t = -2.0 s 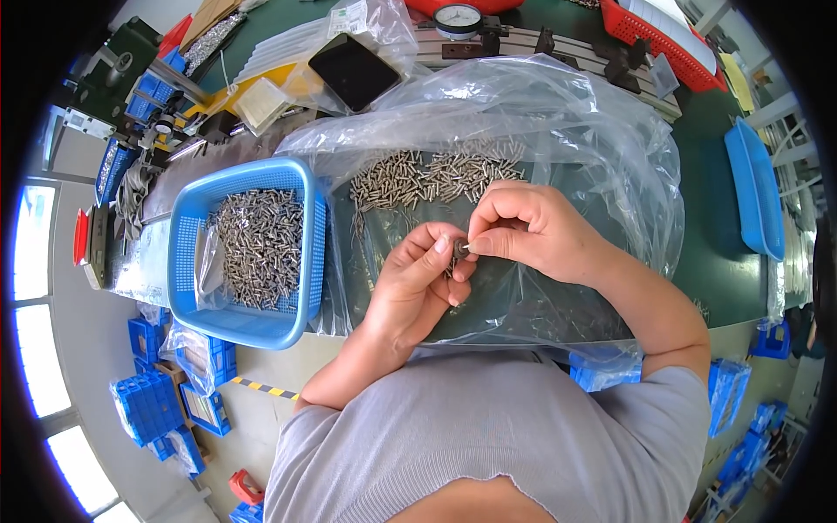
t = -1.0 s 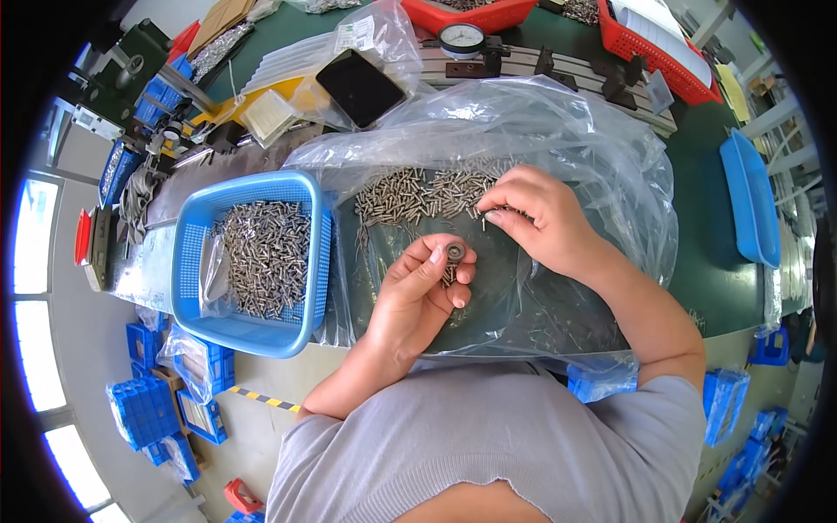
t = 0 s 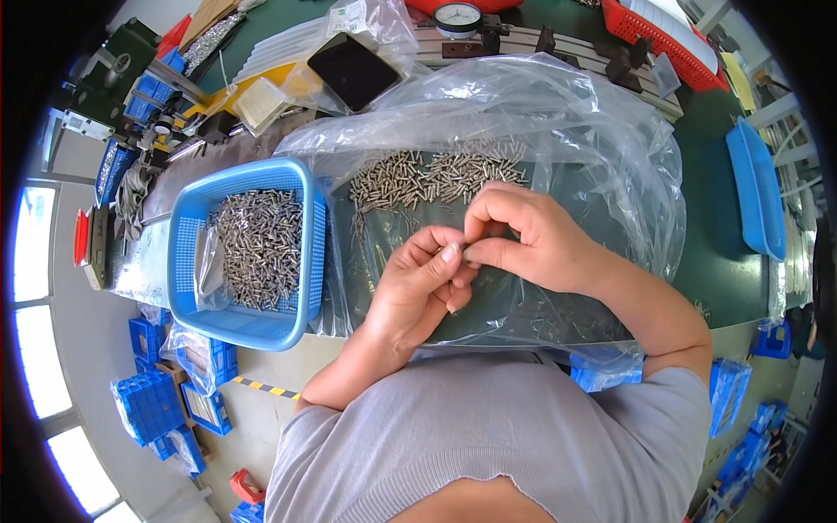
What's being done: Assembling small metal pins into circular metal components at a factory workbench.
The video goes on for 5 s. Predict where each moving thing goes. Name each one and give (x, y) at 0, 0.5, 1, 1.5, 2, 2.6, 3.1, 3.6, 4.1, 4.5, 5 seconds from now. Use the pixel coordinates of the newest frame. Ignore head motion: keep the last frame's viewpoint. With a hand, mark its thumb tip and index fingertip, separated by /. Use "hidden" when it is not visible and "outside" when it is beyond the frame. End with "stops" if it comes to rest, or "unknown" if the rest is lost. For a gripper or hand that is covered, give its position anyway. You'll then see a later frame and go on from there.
small metal pin: hidden hidden (477, 219) (486, 226) (472, 244) (466, 260) (464, 261) hidden hidden hidden hidden
small metal pin: hidden hidden hidden hidden hidden hidden hidden hidden (479, 207) (463, 247) hidden
left hand: (448, 241)/(460, 239) (433, 236)/(457, 232) (433, 235)/(456, 231) (427, 233)/(452, 231) (433, 235)/(452, 239) (444, 241)/(457, 243) (449, 242)/(466, 246) (438, 237)/(462, 224) (440, 237)/(462, 226) (441, 238)/(459, 232) (444, 243)/(462, 243)
right hand: (473, 250)/(478, 239) (477, 241)/(475, 226) (495, 218)/(490, 207) (500, 226)/(497, 216) (484, 249)/(491, 232) (475, 265)/(484, 243) (472, 265)/(478, 243) (505, 207)/(509, 196) (493, 217)/(501, 207) (473, 245)/(473, 240) (467, 259)/(470, 241)

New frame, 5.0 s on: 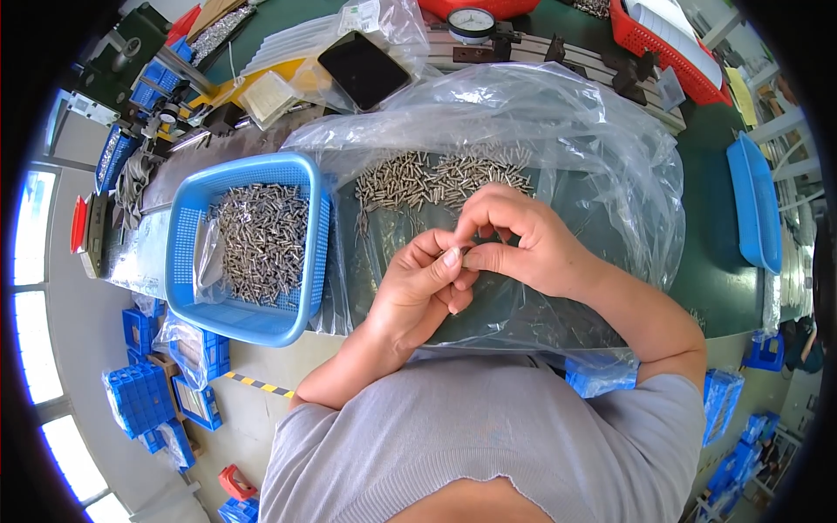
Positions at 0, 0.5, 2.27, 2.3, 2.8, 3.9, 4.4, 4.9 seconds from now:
round metal ring gauge: (464, 252) (456, 237) (459, 246) (458, 244) (455, 241) (466, 245) stops
small metal pin: hidden hidden hidden hidden (486, 212) (465, 236) hidden hidden
left hand: (449, 244)/(465, 244) (437, 233)/(460, 228) (443, 238)/(465, 234) (441, 238)/(464, 231) (436, 233)/(464, 229) (447, 240)/(471, 245) (452, 249)/(471, 238) (450, 249)/(469, 239)
right hand: (470, 260)/(474, 243) (500, 211)/(496, 200) (485, 245)/(484, 231) (492, 228)/(490, 216) (499, 214)/(498, 203) (477, 252)/(482, 235) (482, 218)/(471, 209) (494, 215)/(501, 212)

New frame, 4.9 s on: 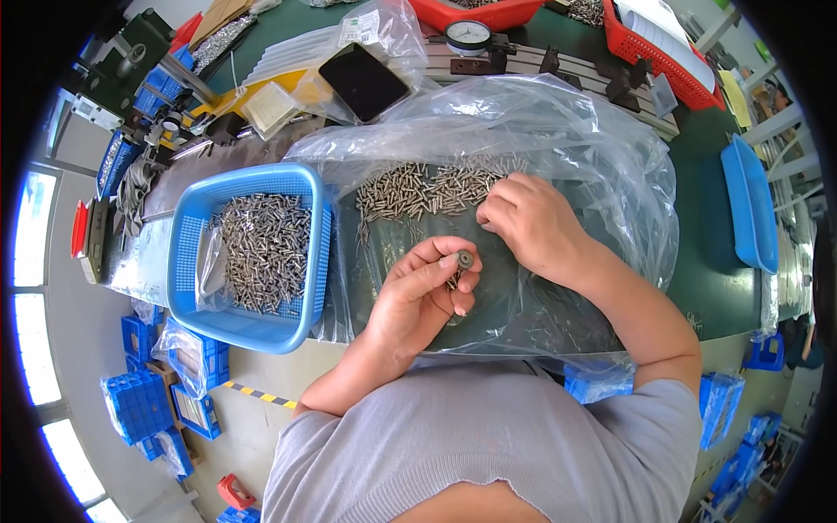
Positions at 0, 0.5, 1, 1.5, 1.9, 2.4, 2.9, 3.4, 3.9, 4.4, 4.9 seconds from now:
small metal pin: hidden (470, 245) (469, 255) (466, 262) hidden hidden hidden hidden hidden hidden hidden
small metal pin: hidden hidden hidden hidden hidden hidden (477, 243) (469, 259) (465, 250) hidden hidden
left hand: (448, 257)/(467, 247) (445, 251)/(463, 241) (451, 253)/(465, 246) (449, 250)/(469, 253) (442, 246)/(464, 242) (434, 245)/(459, 243) (442, 248)/(463, 246) (449, 251)/(465, 251) (450, 249)/(469, 253) (437, 242)/(463, 237) (443, 248)/(462, 245)
right hand: (491, 223)/(498, 221) (485, 242)/(482, 235) (481, 256)/(477, 244) (477, 268)/(475, 246) (485, 251)/(489, 236) (513, 227)/(513, 216) (488, 244)/(488, 238) (476, 262)/(480, 248) (473, 262)/(479, 246) (513, 214)/(512, 205) (498, 235)/(497, 229)

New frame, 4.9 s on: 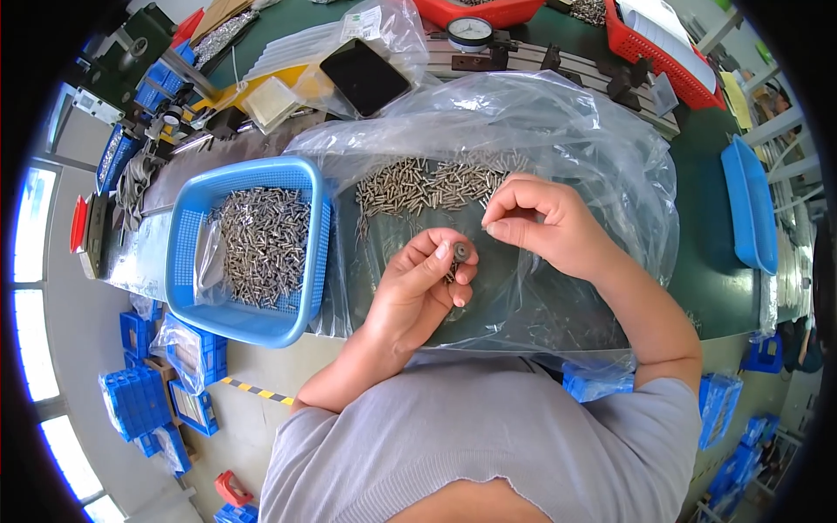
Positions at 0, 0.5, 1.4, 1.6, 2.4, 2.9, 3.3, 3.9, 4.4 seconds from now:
small metal pin: (484, 229) (467, 256) (467, 245) hidden hidden hidden hidden hidden hidden
small metal pin: hidden hidden hidden hidden (478, 217) (462, 251) (464, 244) hidden hidden
right hand: (499, 231)/(498, 225) (476, 256)/(475, 246) (477, 248)/(482, 237) (484, 238)/(488, 228) (489, 221)/(488, 213) (473, 252)/(474, 244) (472, 257)/(476, 238) (504, 207)/(503, 195) (497, 223)/(499, 214)

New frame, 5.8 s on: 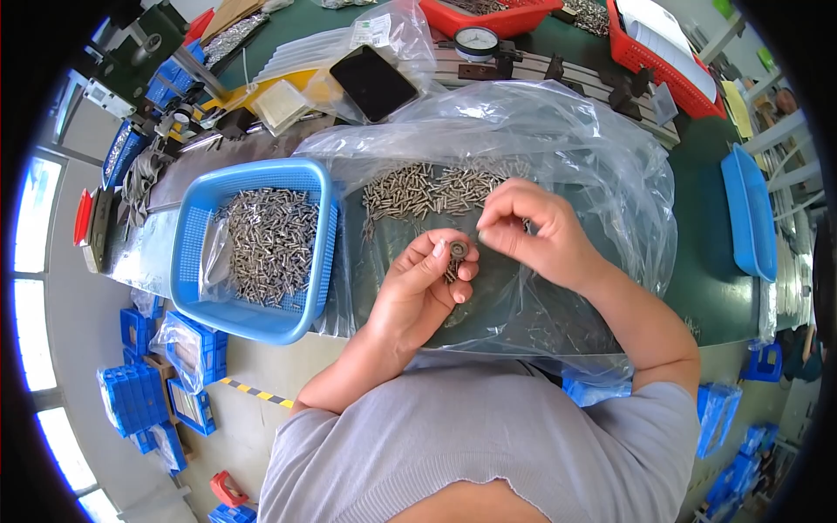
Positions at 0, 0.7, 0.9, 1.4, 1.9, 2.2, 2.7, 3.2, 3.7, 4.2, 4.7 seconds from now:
round metal ring gauge: (458, 248) (244, 209) (228, 184) (265, 208) (479, 250) (482, 262) (481, 265) hidden hidden hidden (459, 315)
handful of metal pins: (452, 271) (254, 231) hidden hidden hidden hidden hidden hidden hidden hidden hidden
left hand: (439, 242)/(462, 238) (225, 215)/(245, 189) (222, 190)/(233, 181) (246, 206)/(264, 196) (465, 239)/(481, 241) (468, 250)/(483, 253) (469, 251)/(485, 256) (503, 297)/(512, 296) (479, 351)/(488, 336) (447, 319)/(457, 309) (452, 307)/(464, 301)
right hand: (489, 240)/(490, 231) (484, 249)/(489, 244) (482, 249)/(486, 243) (486, 248)/(491, 242) (534, 193)/(529, 188) (546, 196)/(534, 185) (531, 200)/(522, 183) (495, 231)/(491, 209) (512, 202)/(510, 192) (540, 185)/(537, 186) (507, 180)/(488, 156)

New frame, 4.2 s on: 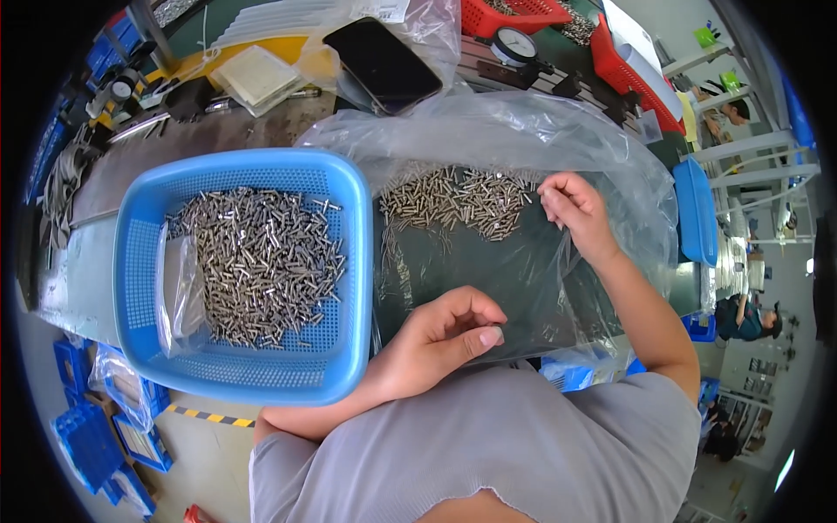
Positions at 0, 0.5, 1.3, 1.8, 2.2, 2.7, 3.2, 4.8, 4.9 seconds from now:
round metal ring gauge: hidden (499, 328) (519, 290) (487, 247) (481, 247) (488, 254) (491, 259) (478, 252) (479, 253)
small metal pin: hidden hidden hidden hidden (498, 205) (508, 248) (496, 255) hidden hidden
large clear plastic bag of pins: (521, 220) (521, 220) (506, 202) stops
left hand: (497, 336)/(501, 324) (495, 322)/(501, 313) (512, 288)/(514, 277) (474, 242)/(486, 235) (466, 242)/(478, 236) (472, 242)/(483, 245) (480, 244)/(490, 248) (459, 245)/(475, 244) (461, 244)/(477, 238)
right hand: (548, 195)/(543, 195) (535, 194)/(516, 167) (493, 160)/(481, 146) (497, 223)/(496, 207) (507, 208)/(511, 205) (514, 243)/(509, 241) (506, 256)/(502, 247) (502, 244)/(505, 236) (499, 244)/(501, 235)

